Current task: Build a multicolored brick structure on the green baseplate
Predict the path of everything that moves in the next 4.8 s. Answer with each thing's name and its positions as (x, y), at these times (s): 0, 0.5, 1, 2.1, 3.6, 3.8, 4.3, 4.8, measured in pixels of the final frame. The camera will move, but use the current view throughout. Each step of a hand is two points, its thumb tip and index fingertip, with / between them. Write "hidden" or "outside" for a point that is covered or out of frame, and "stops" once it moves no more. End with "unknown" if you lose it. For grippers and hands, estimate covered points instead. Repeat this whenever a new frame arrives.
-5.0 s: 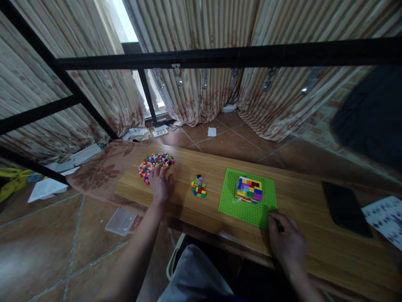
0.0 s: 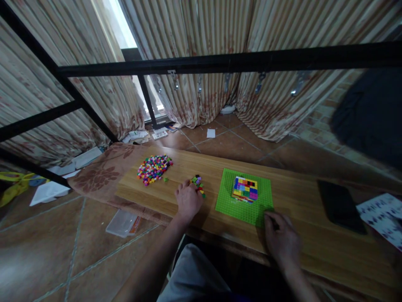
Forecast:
left hand: (197, 191)/(198, 190) (197, 191)/(197, 189) (196, 190)/(198, 189) (239, 190)/(245, 190) (200, 187)/(200, 186) (201, 187)/(201, 187) (200, 189)/(202, 189) (207, 187)/(207, 187)

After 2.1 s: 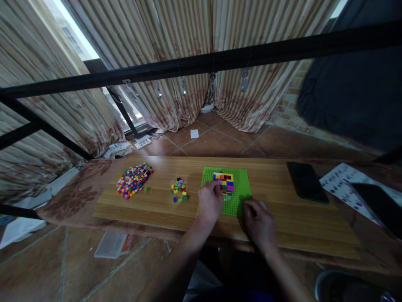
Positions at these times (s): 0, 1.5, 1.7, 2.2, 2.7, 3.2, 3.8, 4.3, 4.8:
bright red brick: hidden hidden hidden hidden hidden (212, 188) (214, 189) (221, 186) (222, 183)
left hand: (217, 186)/(223, 186) (182, 191)/(183, 189) (183, 191)/(184, 191) (183, 193)/(185, 192) (188, 190)/(189, 190) (212, 191)/(215, 186) (218, 191)/(218, 188) (220, 190)/(220, 183) (220, 193)/(220, 182)

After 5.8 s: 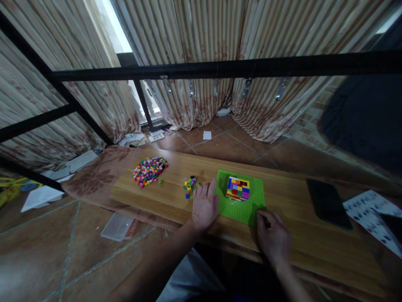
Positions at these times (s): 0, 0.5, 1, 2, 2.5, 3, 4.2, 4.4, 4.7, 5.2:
lilac brick: (195, 180) (195, 180) (195, 180) hidden hidden (213, 178) (230, 183) stops
left hand: (217, 196)/(215, 180) (186, 185)/(189, 182) (189, 182)/(191, 183) (195, 179)/(197, 178) (196, 180)/(197, 182) (213, 180)/(217, 182) (230, 185)/(227, 177) (232, 184)/(227, 178) (233, 184)/(227, 178) (200, 177)/(201, 174)

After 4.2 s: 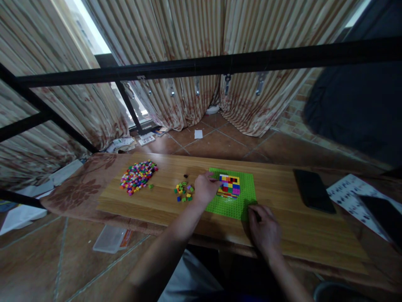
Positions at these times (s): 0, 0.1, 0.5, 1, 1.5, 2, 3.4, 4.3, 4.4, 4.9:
left hand: (221, 184)/(217, 176) (222, 183)/(217, 177) (223, 183)/(217, 177) (190, 179)/(191, 175) (187, 189)/(192, 184) (187, 187)/(191, 187) (223, 184)/(221, 182) (188, 182)/(190, 180) (180, 184)/(182, 181) (183, 190)/(188, 185)

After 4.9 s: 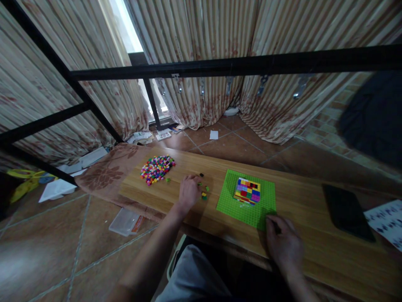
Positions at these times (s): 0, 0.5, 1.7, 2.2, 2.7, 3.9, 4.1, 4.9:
left hand: (198, 187)/(204, 183) (222, 189)/(225, 185) (236, 189)/(238, 191) (237, 190)/(240, 192) (238, 190)/(240, 192) (198, 200)/(202, 194) (198, 199)/(201, 198) (235, 188)/(239, 188)

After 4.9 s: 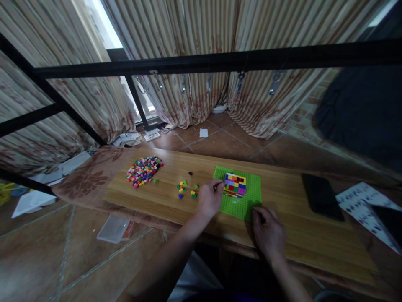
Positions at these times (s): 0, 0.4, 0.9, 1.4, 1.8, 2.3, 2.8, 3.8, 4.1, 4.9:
green brick: (194, 197) (194, 197) (194, 197) (194, 197) (194, 197) (194, 197) (194, 197) (194, 197) (192, 197) (218, 200)
left hand: (222, 185)/(226, 184) (225, 186)/(227, 186) (225, 186)/(226, 187) (226, 185)/(224, 184) (219, 193)/(219, 188) (216, 214)/(218, 204) (209, 216)/(214, 207) (166, 183)/(170, 181) stops
right hand: (255, 211)/(252, 210) (255, 211)/(252, 209) (254, 212)/(252, 209) (255, 211)/(252, 209) (257, 211)/(254, 209) (259, 202)/(256, 199) (215, 178)/(218, 173) (210, 213)/(205, 211) (196, 198)/(194, 193) (217, 202)/(216, 199)

